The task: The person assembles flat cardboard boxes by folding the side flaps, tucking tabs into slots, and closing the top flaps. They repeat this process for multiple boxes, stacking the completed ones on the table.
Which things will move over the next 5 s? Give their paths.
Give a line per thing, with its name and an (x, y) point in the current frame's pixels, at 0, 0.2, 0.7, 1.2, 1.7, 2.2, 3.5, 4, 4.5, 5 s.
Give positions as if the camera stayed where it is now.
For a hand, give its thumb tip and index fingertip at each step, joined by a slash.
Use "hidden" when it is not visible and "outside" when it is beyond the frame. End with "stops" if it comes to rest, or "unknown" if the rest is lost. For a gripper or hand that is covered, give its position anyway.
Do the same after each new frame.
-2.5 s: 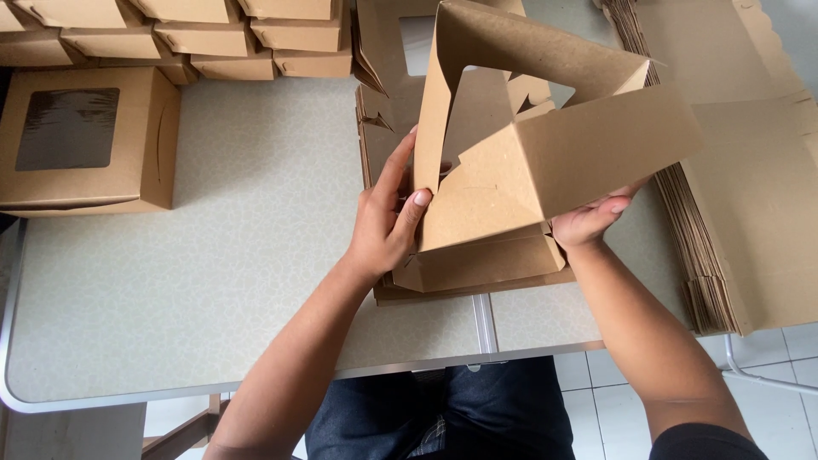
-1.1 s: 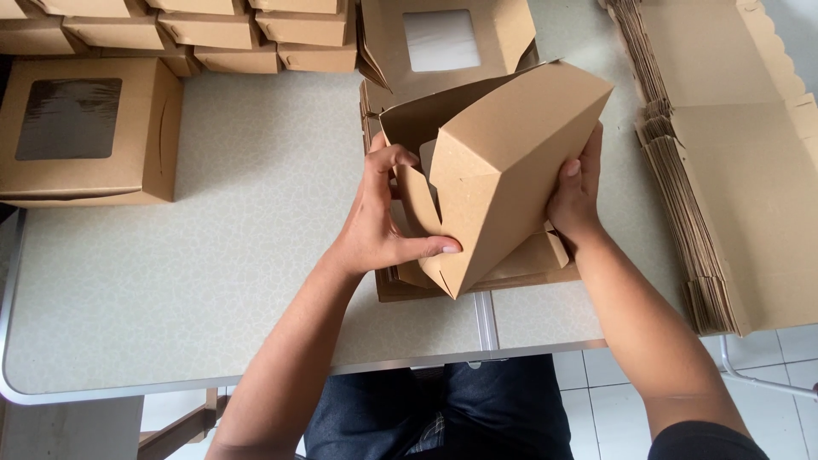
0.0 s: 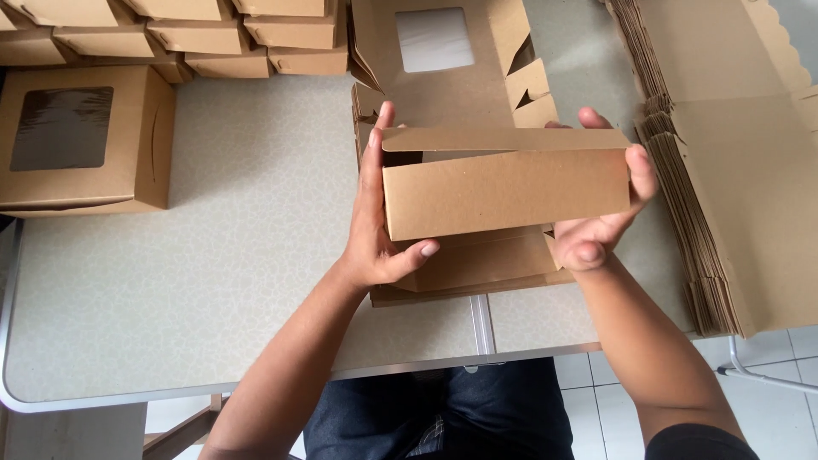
brown cardboard window box: (506, 183) (509, 180) (514, 193) (514, 211) (519, 214) (524, 218) (552, 166) (508, 175) (477, 174) (441, 169)
left hand: (441, 242)/(373, 123) (442, 247)/(379, 129) (414, 262)/(402, 195) (410, 279)/(418, 211) (420, 282)/(442, 209) (421, 270)/(413, 200) (474, 229)/(447, 157) (433, 205)/(430, 143) (405, 252)/(370, 111) (327, 156)/(352, 139)
right hand: (583, 255)/(647, 150) (625, 236)/(636, 147) (636, 177)/(636, 170) (632, 184)/(632, 179) (627, 178)/(631, 178) (624, 185)/(637, 202) (698, 161)/(673, 122) (624, 145)/(626, 125) (539, 218)/(601, 151) (467, 224)/(570, 168)

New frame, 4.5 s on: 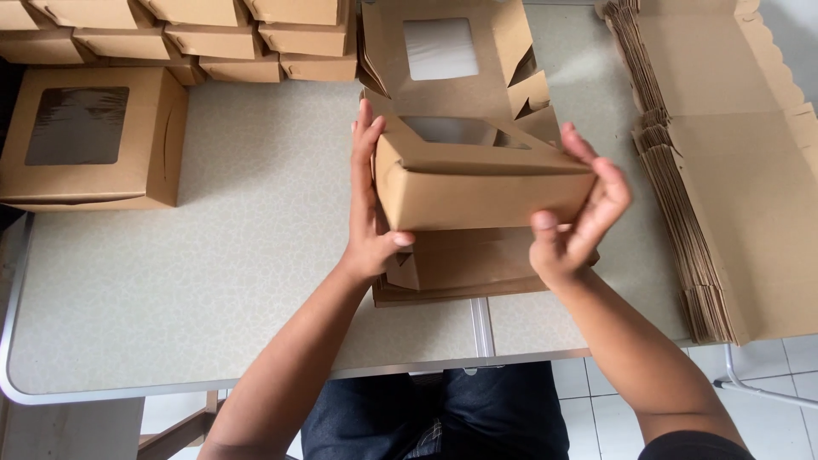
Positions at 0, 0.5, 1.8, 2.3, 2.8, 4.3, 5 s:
brown cardboard window box: (483, 176) (444, 172) (428, 178) (278, 166) (119, 139) (70, 109) (70, 109)
left hand: (412, 250)/(380, 115) (336, 158)/(360, 143) (303, 147)/(344, 122) (278, 149)/(320, 136) (333, 121)/(349, 139) (356, 138)/(364, 172) (371, 156)/(367, 139)
right hand: (541, 221)/(601, 158) (471, 227)/(571, 174) (486, 220)/(496, 185) (344, 204)/(328, 176) (182, 125)/(153, 130) (164, 204)/(72, 150) (521, 168)/(570, 129)

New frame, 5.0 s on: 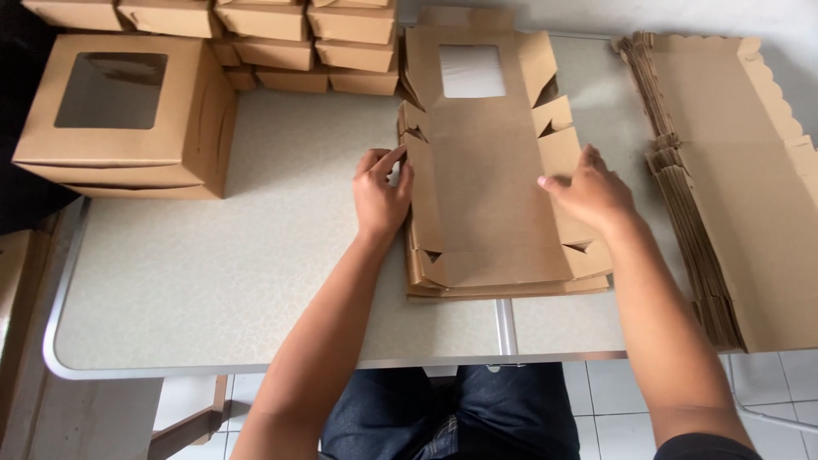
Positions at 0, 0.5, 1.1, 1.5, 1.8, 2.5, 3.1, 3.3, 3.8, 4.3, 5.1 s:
brown cardboard window box: (488, 164) (502, 160) (503, 157) (510, 148) (523, 146) (542, 138) (541, 139) (544, 138) (538, 136) (525, 140) (498, 125)
left hand: (406, 162)/(403, 146) (418, 165)/(418, 151) (420, 191)/(413, 152) (418, 176)/(422, 147) (415, 172)/(398, 118) (397, 182)/(417, 119) (426, 240)/(426, 124) (436, 248)/(436, 132) (424, 227)/(453, 146) (462, 274)/(466, 155) (440, 177)/(434, 168)
right hand: (543, 181)/(589, 148) (549, 177)/(564, 156) (568, 171)/(569, 158) (585, 170)/(583, 153) (596, 176)/(573, 139) (643, 162)/(621, 120) (621, 266)/(574, 133) (615, 272)/(573, 138) (611, 256)/(578, 170) (579, 231)/(564, 173) (559, 187)/(548, 167)

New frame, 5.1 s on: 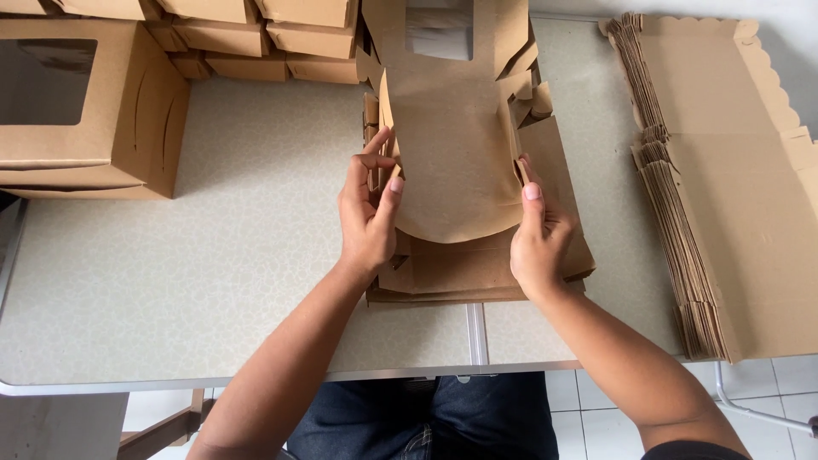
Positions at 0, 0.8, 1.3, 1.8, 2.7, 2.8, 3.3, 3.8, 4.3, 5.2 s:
brown cardboard window box: (450, 121) (449, 115) (448, 112) (461, 115) (461, 127) (459, 129) (468, 157) (478, 174) (478, 171) (490, 172)
left hand: (397, 178)/(393, 167) (384, 169)/(379, 161) (372, 160)/(364, 148) (380, 166)/(378, 143) (371, 165)/(367, 117) (369, 166)/(368, 121) (358, 159)/(387, 130) (369, 163)/(392, 138) (372, 159)/(390, 158) (380, 178)/(404, 135)
right hand: (533, 186)/(523, 164) (529, 175)/(526, 160) (526, 189)/(517, 160) (547, 178)/(545, 162) (557, 212)/(570, 167) (562, 212)/(577, 166) (636, 178)/(628, 127) (626, 173)/(646, 128) (573, 191)/(584, 160) (561, 187)/(576, 165)

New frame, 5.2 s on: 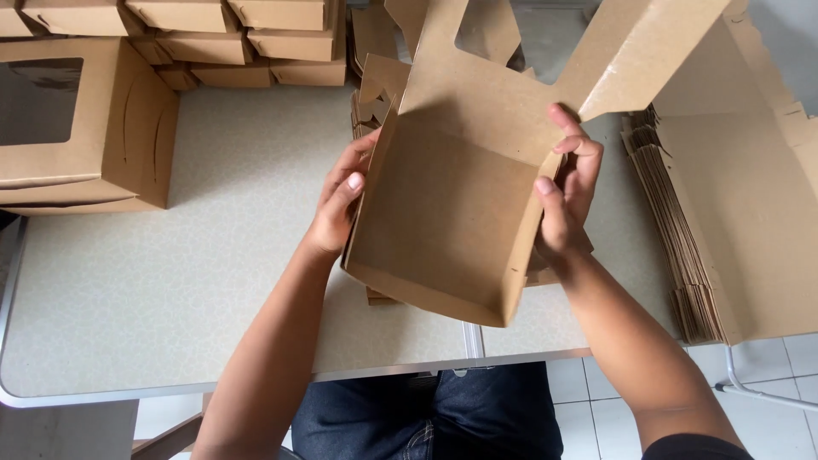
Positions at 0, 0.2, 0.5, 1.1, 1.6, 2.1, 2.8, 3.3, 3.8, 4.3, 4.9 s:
brown cardboard window box: (470, 166) (482, 166) (487, 191) (494, 203) (497, 204) (490, 199) (471, 193) (458, 186) (405, 156) (432, 155) (438, 117)
left hand: (362, 177)/(386, 134) (356, 175)/(392, 146) (351, 164)/(359, 124) (405, 194)/(400, 171) (410, 204)/(424, 188) (403, 200)/(418, 205) (377, 170)/(385, 185) (363, 165)/(369, 169) (349, 162)/(374, 154) (332, 152)/(371, 130) (332, 197)/(346, 131)
right hand: (541, 177)/(555, 154) (554, 159)/(561, 149) (553, 157)/(537, 141) (540, 157)/(504, 135) (560, 149)/(529, 127) (563, 137)/(517, 119) (530, 155)/(516, 121) (534, 169)/(527, 135) (499, 220)/(513, 151) (494, 228)/(490, 175) (513, 191)/(512, 167)

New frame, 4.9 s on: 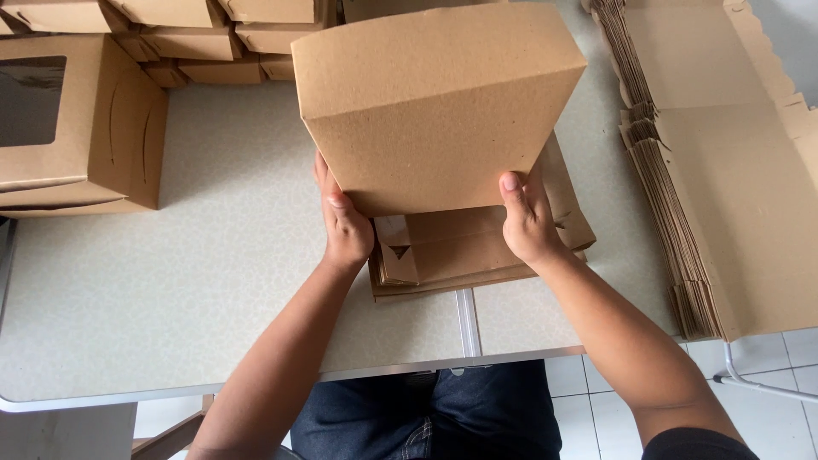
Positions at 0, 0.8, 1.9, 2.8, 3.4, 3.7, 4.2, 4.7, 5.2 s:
brown cardboard window box: (435, 112) (455, 177) (480, 175) (465, 159) (440, 144) (444, 148) (431, 138) (426, 146) (522, 111)
left hand: (326, 197)/(340, 128) (360, 172)/(358, 107) (431, 217)/(410, 177) (409, 210)/(385, 152) (393, 215)/(378, 164) (361, 236)/(351, 194) (374, 219)/(369, 175) (381, 196)/(382, 153) (434, 213)/(410, 140)
right hand: (511, 187)/(510, 163) (548, 147)/(544, 107) (607, 134)/(569, 132) (571, 151)/(574, 108) (533, 163)/(545, 170) (537, 160)/(544, 166) (531, 178)/(539, 180) (483, 242)/(549, 173) (598, 175)/(623, 130)

